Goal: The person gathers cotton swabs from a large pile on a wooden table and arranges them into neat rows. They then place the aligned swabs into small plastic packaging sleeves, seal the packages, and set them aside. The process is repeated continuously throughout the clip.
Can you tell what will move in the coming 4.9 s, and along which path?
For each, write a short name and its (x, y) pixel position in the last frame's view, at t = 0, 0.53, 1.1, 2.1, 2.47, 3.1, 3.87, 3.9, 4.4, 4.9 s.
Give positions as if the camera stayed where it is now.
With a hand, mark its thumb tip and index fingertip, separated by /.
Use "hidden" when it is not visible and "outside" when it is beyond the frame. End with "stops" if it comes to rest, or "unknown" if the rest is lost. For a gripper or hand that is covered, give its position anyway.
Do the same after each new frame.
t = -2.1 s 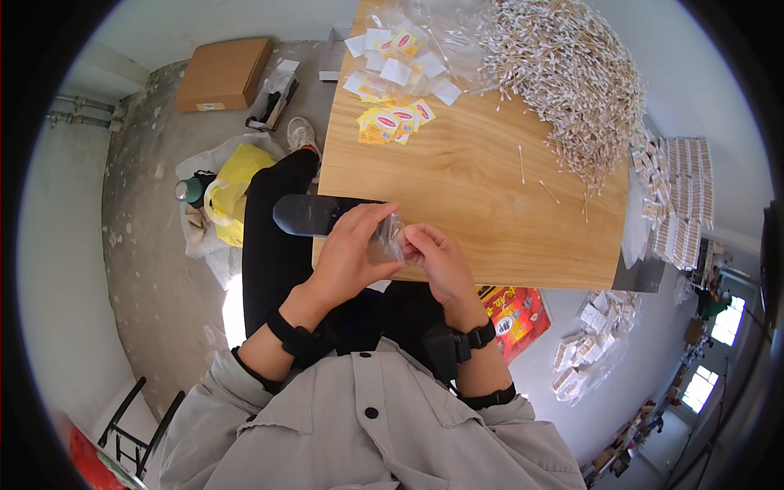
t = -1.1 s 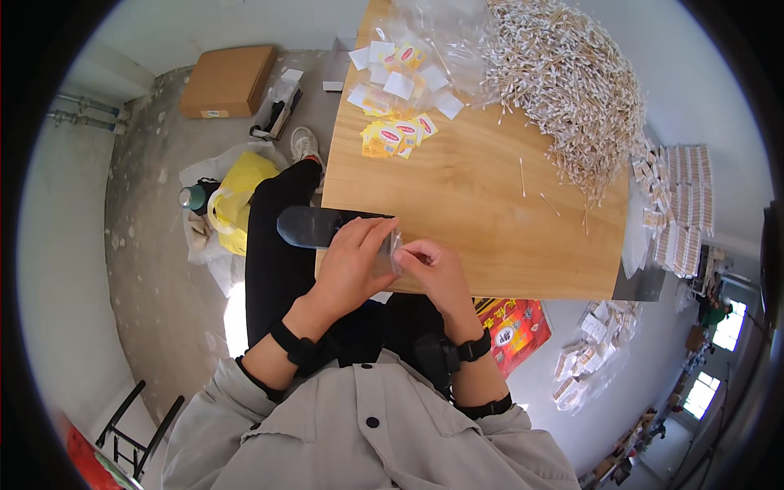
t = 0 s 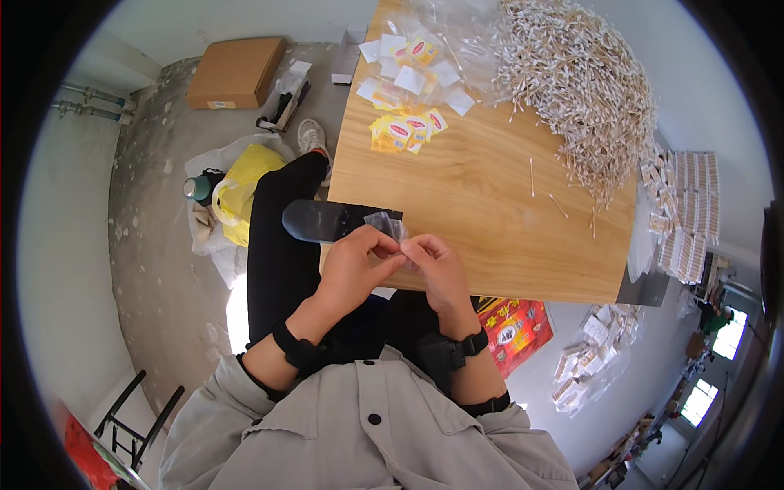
clear plastic sleeve: (385, 229) (390, 224) (393, 257) (382, 270) (382, 273) (371, 267) (278, 219) (279, 220) (283, 220) (287, 219)
left hand: (402, 261)/(391, 248) (395, 257)/(387, 253) (391, 280)/(403, 225) (388, 293)/(400, 240) (381, 298)/(398, 244) (373, 289)/(384, 240) (285, 240)/(284, 196) (287, 240)/(287, 195) (294, 244)/(289, 191) (297, 241)/(297, 194)
right hand: (405, 244)/(403, 247) (405, 238)/(406, 233) (396, 252)/(395, 248) (389, 268)/(380, 253) (392, 258)/(381, 253) (374, 267)/(370, 248) (392, 249)/(386, 240) stops

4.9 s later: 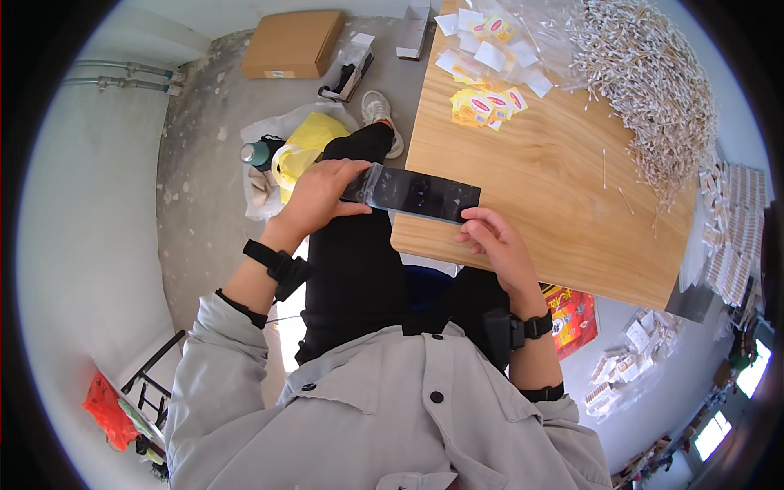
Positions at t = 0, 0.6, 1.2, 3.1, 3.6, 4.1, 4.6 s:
clear plastic sleeve: (359, 185) (380, 189) (379, 185) (392, 188) stops
left hand: (367, 209)/(370, 161) (384, 213)/(394, 164) (437, 273)/(428, 189) (546, 236)/(560, 195) (548, 237)/(561, 194) (547, 236)/(561, 197) (551, 233)/(557, 187)
right hand: (469, 223)/(461, 215) (472, 223)/(464, 217) (491, 218)/(486, 207) (606, 160)/(611, 154) (571, 175)/(575, 167) (576, 165)/(576, 152) (552, 129)/(548, 118)

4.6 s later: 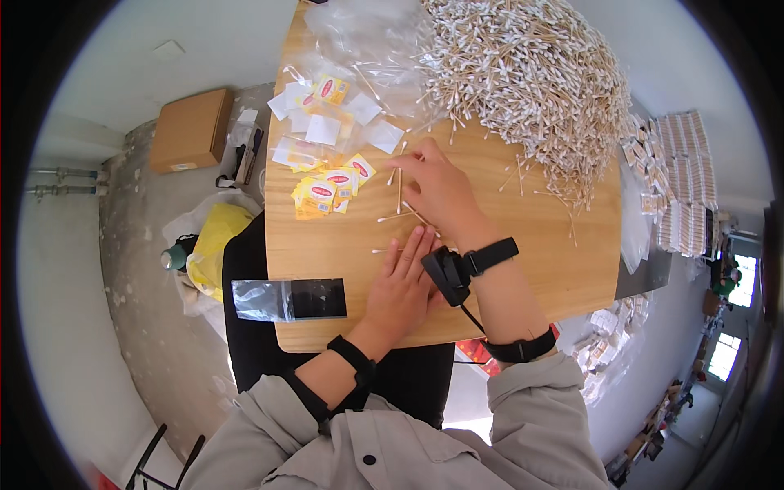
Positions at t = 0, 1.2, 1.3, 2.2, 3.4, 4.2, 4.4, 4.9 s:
row of cotton swabs: hidden (430, 247) (431, 247) (429, 245) (422, 258) (423, 258) stops
single cotton swab: hidden hidden hidden hidden hidden (524, 211) (470, 207) (448, 234)
left hand: (440, 289)/(434, 241) (422, 296)/(415, 236) (425, 296)/(418, 231) (420, 267)/(411, 209) (423, 294)/(416, 238) (422, 296)/(418, 241) (422, 297)/(420, 244) (435, 294)/(426, 225)
right hand: (412, 182)/(404, 171) (457, 222)/(460, 210) (466, 229)/(470, 217) (489, 240)/(478, 219) (567, 228)/(578, 227) (525, 216)/(529, 205) (478, 217)/(482, 208) (459, 246)/(463, 233)

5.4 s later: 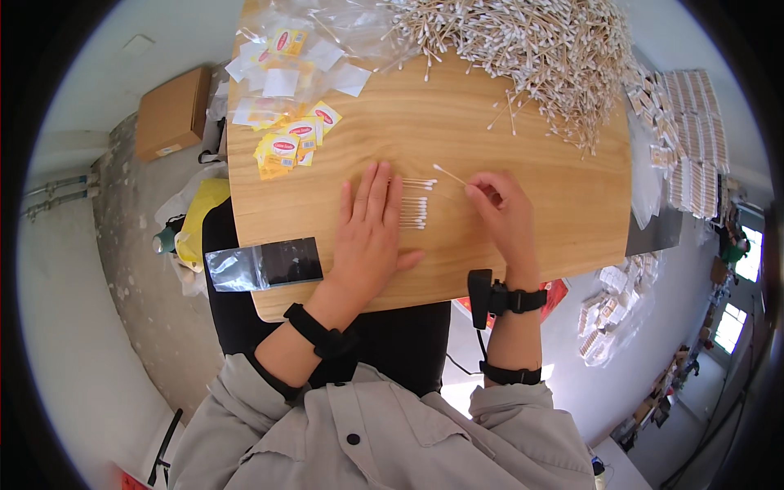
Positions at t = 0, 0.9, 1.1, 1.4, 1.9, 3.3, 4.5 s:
row of cotton swabs: (408, 208) (395, 212) (394, 210) (392, 209) (384, 221) (329, 247) (326, 245)
left hand: (416, 252)/(397, 175) (399, 258)/(366, 174) (391, 253)/(351, 165) (392, 259)/(354, 174) (390, 263)/(364, 198) (335, 274)/(309, 227) (279, 269)/(257, 263)
right hand: (468, 190)/(470, 183) (468, 177)/(443, 154) (481, 197)/(462, 167) (443, 196)/(434, 165) (416, 203)/(407, 174) (352, 211)/(343, 183) (342, 202)/(338, 179)

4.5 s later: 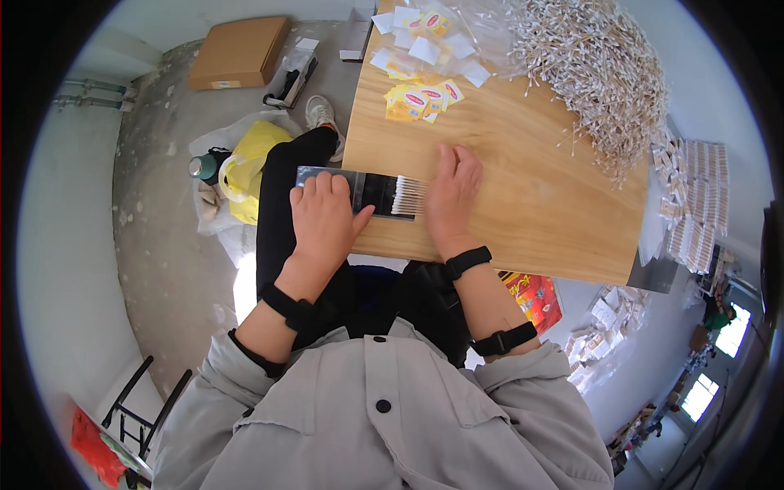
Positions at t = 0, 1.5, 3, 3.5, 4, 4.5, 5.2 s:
row of cotton swabs: (413, 196) (374, 194) (373, 192) (372, 195) (375, 192) (362, 191) (362, 190)
left hand: (361, 206)/(344, 193) (350, 195)/(340, 198) (360, 213)/(355, 213) (353, 196)/(335, 196) (355, 192)/(346, 192) (344, 184)/(327, 151) (329, 171)/(332, 173)
right hand: (439, 164)/(444, 144) (401, 162)/(405, 138) (402, 160)/(404, 137) (399, 160)/(400, 138) (397, 162)/(400, 139) (389, 160)/(390, 135) (421, 179)/(430, 160)

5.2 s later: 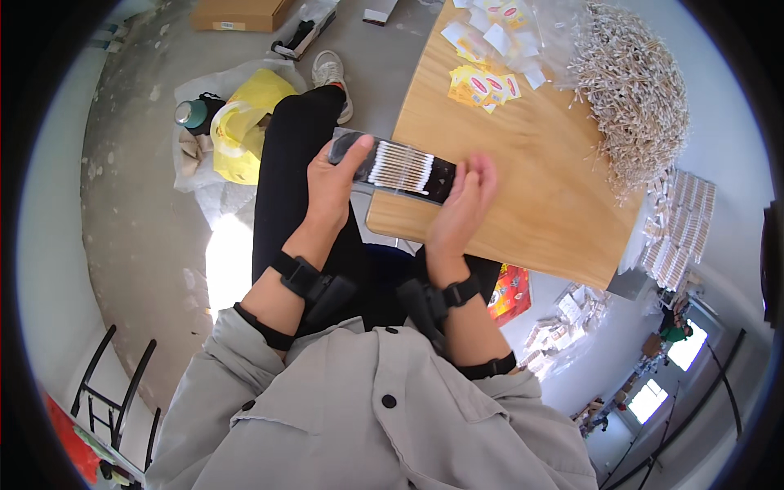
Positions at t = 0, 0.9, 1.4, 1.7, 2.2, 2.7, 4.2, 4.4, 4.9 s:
clear plastic sleeve: (361, 157) (363, 161) (363, 160) (360, 160) (365, 160) (364, 159) (359, 158) (362, 160) (386, 164)
row of cotton swabs: (402, 167) (396, 169) (393, 167) (393, 167) (393, 167) (393, 167) (380, 164) (386, 161) (391, 165)
yellow label card: hidden hidden (477, 85) (480, 88) (511, 99) (465, 145) (382, 161) (389, 160) (393, 164)
left hand: (368, 139)/(369, 141) (370, 145)/(366, 151) (314, 128)/(347, 134) (317, 130)/(344, 136) (328, 129)/(347, 134) (349, 130)/(356, 136) (354, 129)/(359, 147) (348, 131)/(352, 143) (349, 147)/(353, 132)
right hand: (469, 169)/(478, 150) (428, 165)/(443, 138) (467, 94)/(491, 78) (478, 93)/(490, 88) (520, 105)/(524, 104) (477, 154)/(473, 152) (426, 153)/(431, 129) (417, 154)/(431, 131) (596, 131)/(616, 148)

